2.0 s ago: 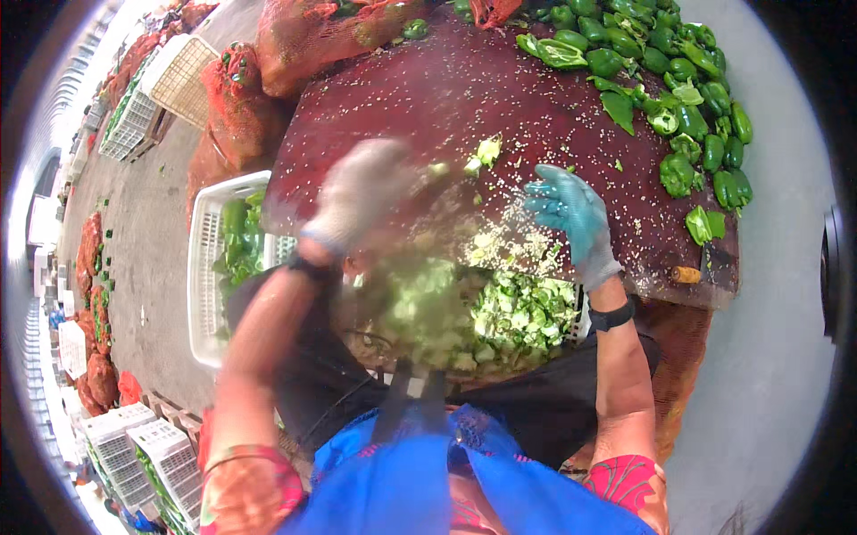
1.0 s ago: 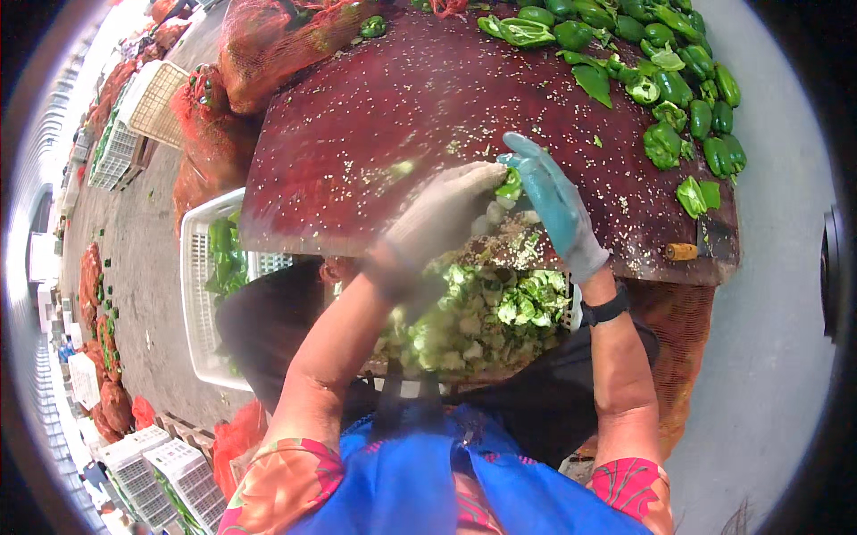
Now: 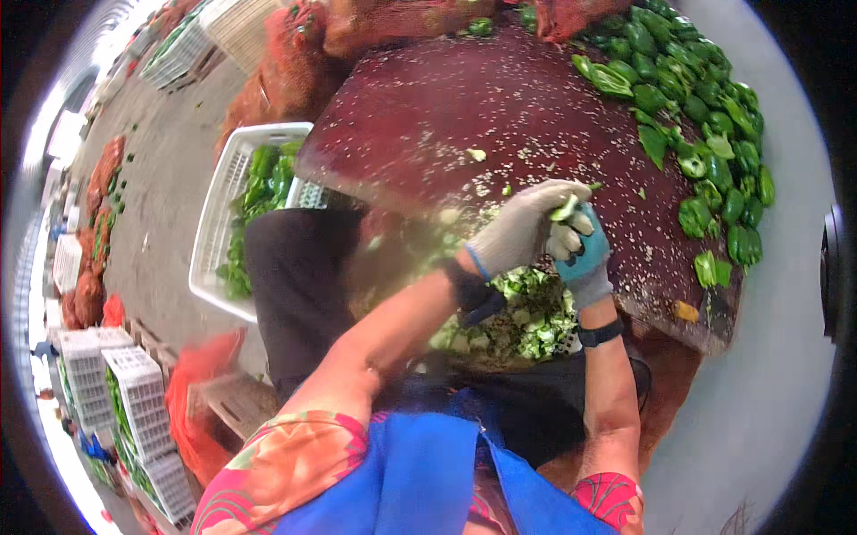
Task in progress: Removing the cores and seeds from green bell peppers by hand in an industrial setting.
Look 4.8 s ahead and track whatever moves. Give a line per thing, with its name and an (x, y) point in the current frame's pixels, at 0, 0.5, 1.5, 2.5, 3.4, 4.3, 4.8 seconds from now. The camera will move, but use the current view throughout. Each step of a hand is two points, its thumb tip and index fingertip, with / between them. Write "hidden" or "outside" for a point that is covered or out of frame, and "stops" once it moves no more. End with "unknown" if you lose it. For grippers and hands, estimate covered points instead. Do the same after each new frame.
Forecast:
flat green pepper piece: (723, 273) (723, 273) (723, 273) (723, 273) (717, 277) (621, 154) (621, 154)
open green pepper half: (692, 163) (692, 163) (692, 163) (692, 163) (692, 163) (692, 163) (652, 172)
left hand: (563, 191)/(585, 196) (462, 175)/(485, 159) (573, 287)/(585, 244) (585, 201)/(595, 168) (656, 275)/(668, 271) (614, 121)/(612, 112) (684, 130)/(678, 123)
right hand: (588, 202)/(572, 197) (500, 275)/(492, 273) (687, 203)/(664, 185) (719, 245)/(699, 220) (729, 281)/(725, 288) (735, 175)/(737, 173) (691, 137)/(687, 136)

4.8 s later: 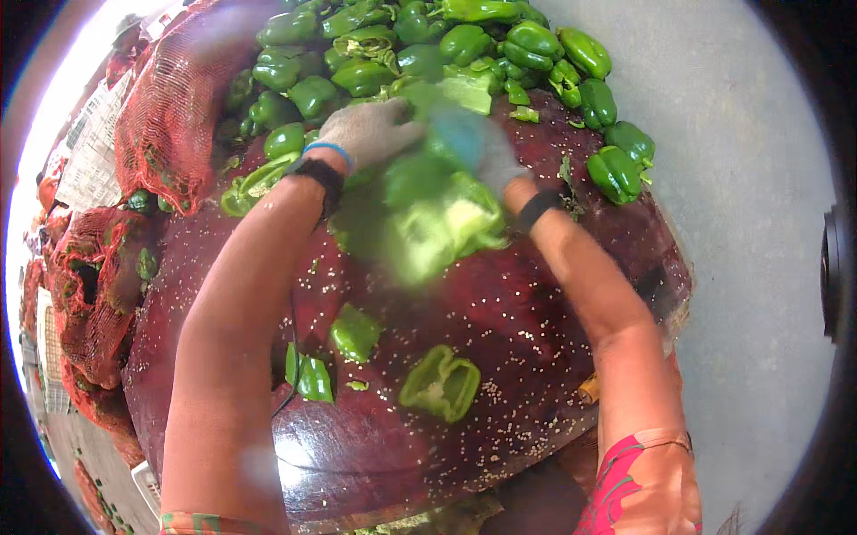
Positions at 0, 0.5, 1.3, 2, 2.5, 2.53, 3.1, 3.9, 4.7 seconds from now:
open green pepper half: (420, 241) (358, 406) stops
green pepper half with white core: (473, 217) (312, 384) stops
blocky green bell pepper: (415, 181) (246, 382) stops
long green pepper half: (261, 183) (261, 183) (261, 183) (261, 183) (196, 224) (196, 222) hidden hidden hidden
pale green pepper shell: (467, 92) (467, 92) (473, 118) (345, 282) (295, 296) (291, 297) (196, 323) (304, 498) outside
left hand: (417, 124)/(408, 117) (208, 213)/(220, 219) (403, 110)/(395, 106) (257, 259)/(263, 252) (243, 185)/(251, 171) (242, 186)/(250, 172) (211, 317)/(228, 297) (275, 528)/(280, 507) outside
right hand: (436, 118)/(435, 117) (474, 86)/(474, 71) (500, 100)/(502, 100) (296, 231)/(299, 234) (247, 291)/(241, 281) (243, 286)/(236, 274) (233, 320)/(246, 258) (318, 491)/(311, 471) (309, 483)/(288, 452)

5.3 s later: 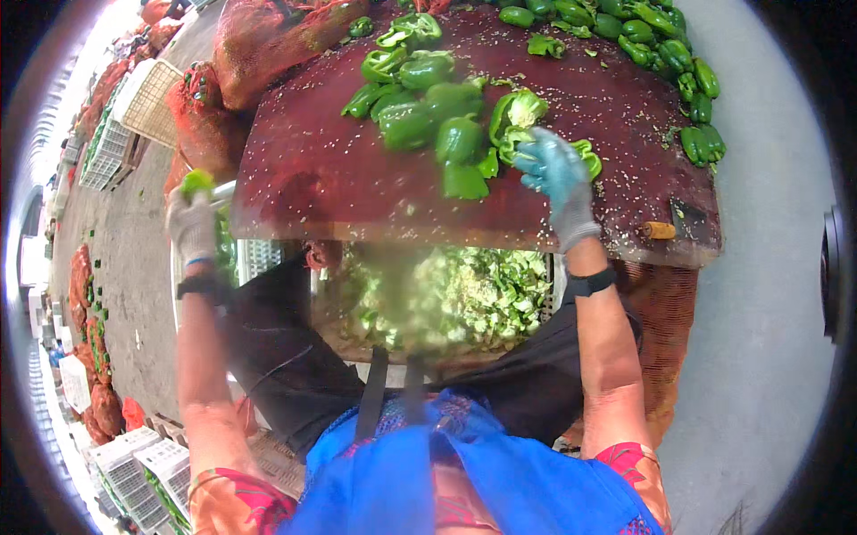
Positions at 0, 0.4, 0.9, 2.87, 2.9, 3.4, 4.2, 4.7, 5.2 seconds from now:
open green pepper half: (514, 144) (514, 144) (510, 139) (516, 168) (515, 169) (498, 195) (519, 150) (301, 169) hidden
left hand: (204, 188)/(197, 183) (328, 157)/(328, 136) (527, 160)/(518, 152) (473, 230)/(473, 222) (470, 250)/(470, 236) (507, 186)/(477, 164) (458, 180)/(442, 139) (279, 171)/(284, 161) (404, 189)/(394, 190)
right hand: (545, 143)/(531, 131) (605, 137)/(595, 126) (620, 143)/(602, 129) (537, 161)/(525, 155) (536, 159)/(525, 153) (512, 181)/(499, 172) (532, 157)/(527, 137) (517, 157)/(490, 141) (520, 156)/(508, 153)

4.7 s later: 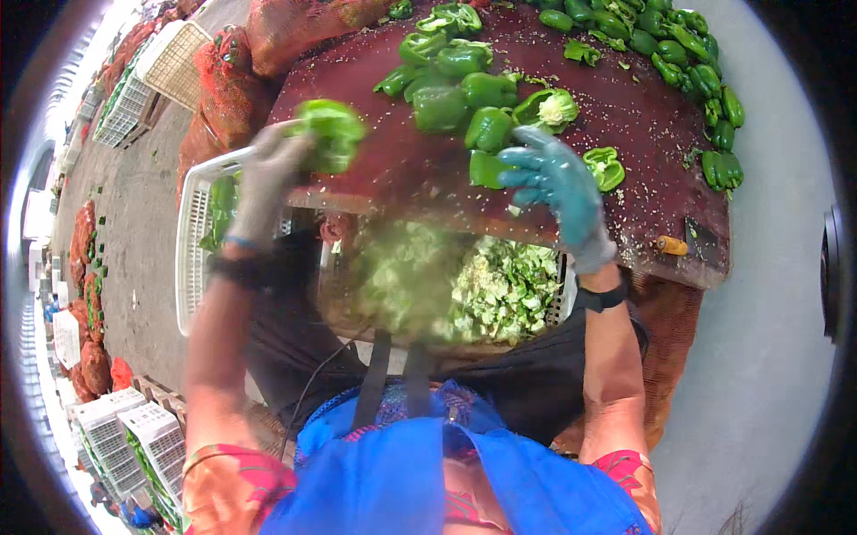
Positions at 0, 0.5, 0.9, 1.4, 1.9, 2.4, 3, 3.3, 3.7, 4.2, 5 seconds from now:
flat green pepper piece: (489, 170) (489, 170) (497, 164) (512, 179) (519, 178) (551, 167) (585, 156) (606, 152) (595, 155) (540, 146) hidden
small green pepper fragment: hidden hidden hidden hidden hidden hidden (508, 160) (517, 151) (513, 143) (490, 148) hidden
left hand: (307, 133)/(313, 126) (432, 169)/(420, 170) (488, 181)/(481, 170) (489, 215)/(501, 202) (523, 189)/(511, 188) (513, 189)/(508, 178) (492, 207)/(487, 199) (503, 187)/(504, 168) (499, 152)/(501, 157) (487, 181)/(491, 162) (203, 190)/(204, 189)
right hand: (551, 150)/(525, 133) (549, 152)/(537, 149) (523, 167)/(515, 169) (528, 181)/(505, 170) (537, 191)/(518, 177) (528, 180)/(515, 166) (600, 156)/(581, 139) (620, 156)/(601, 136) (611, 154)/(590, 140) (552, 148)/(543, 133) (558, 147)/(536, 141)

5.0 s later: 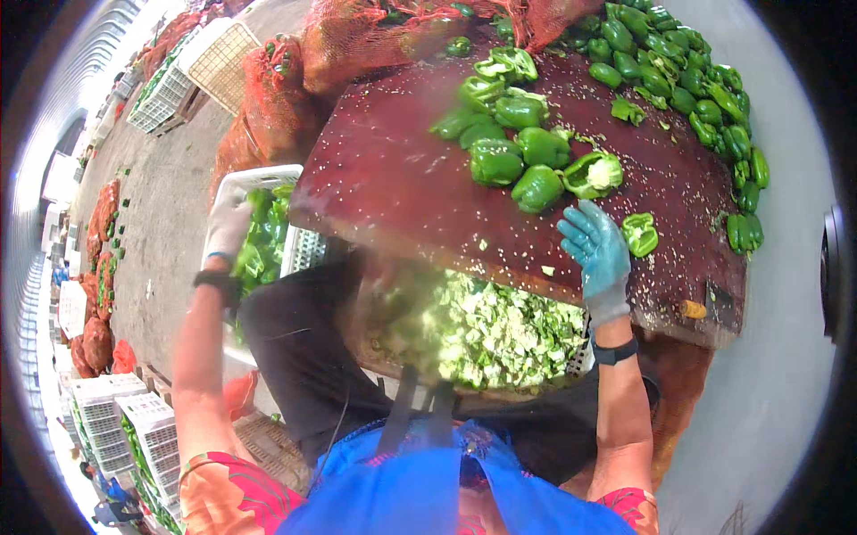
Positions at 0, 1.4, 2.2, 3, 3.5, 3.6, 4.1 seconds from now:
lobed green bell pepper: (495, 162) (495, 162) (495, 162) (499, 214) (525, 218) (530, 218) (562, 203)
broad green pepper piece: (479, 134) (471, 218) hidden hidden hidden hidden hidden
cupped green pepper half: hidden hidden hidden hidden (464, 206) (465, 207) (438, 180)
left hand: (245, 202)/(246, 200) (467, 269)/(471, 267) (348, 201)/(363, 193) (504, 222)/(487, 186) (478, 220)/(466, 196) (471, 209)/(463, 198) (461, 185)/(440, 163)
right hand: (603, 214)/(582, 204) (517, 228)/(506, 217) (599, 209)/(575, 197) (516, 212)/(523, 196) (535, 231)/(533, 198) (542, 223)/(525, 196) (580, 202)/(560, 182)

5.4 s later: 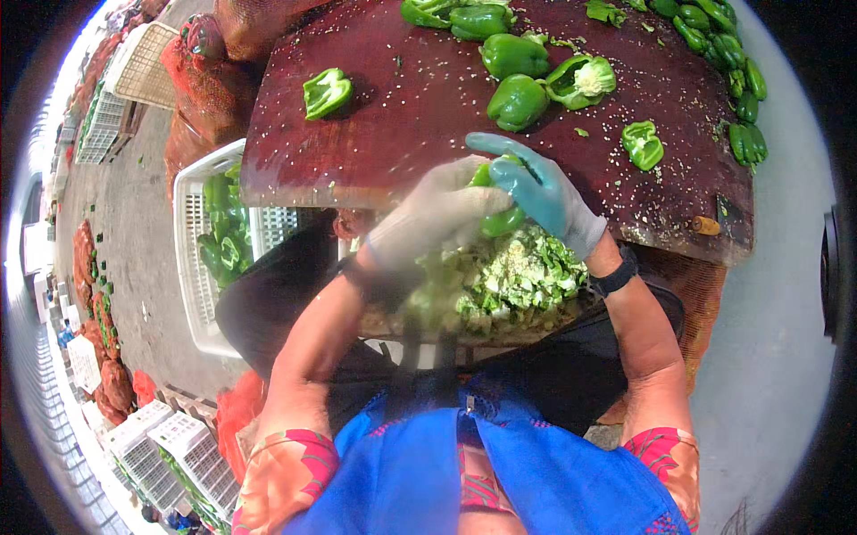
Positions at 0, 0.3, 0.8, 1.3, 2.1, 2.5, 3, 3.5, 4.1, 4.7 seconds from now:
lobed green bell pepper: (499, 201) (497, 193) (494, 190) (501, 197) (533, 164) (560, 163) (577, 174) (583, 198) (595, 181) (574, 170)
seedy pepper core: hidden hidden hidden hidden (393, 143) (400, 115) (411, 132) stops
left hand: (504, 199)/(511, 185) (489, 176)/(505, 170) (508, 192)/(507, 170) (509, 178)/(516, 163) (422, 144)/(424, 126) (397, 123)/(375, 86) (575, 197)/(581, 162) (577, 207)/(569, 208) (556, 219)/(573, 195) (493, 187)/(494, 176)
right hand: (493, 171)/(475, 140) (502, 147)/(477, 130) (493, 149)/(481, 134) (498, 151)/(475, 150) (565, 119)/(502, 108) (598, 124)/(579, 117) (593, 137)/(549, 96) (586, 162)/(546, 118) (625, 148)/(577, 95) (618, 143)/(571, 98)

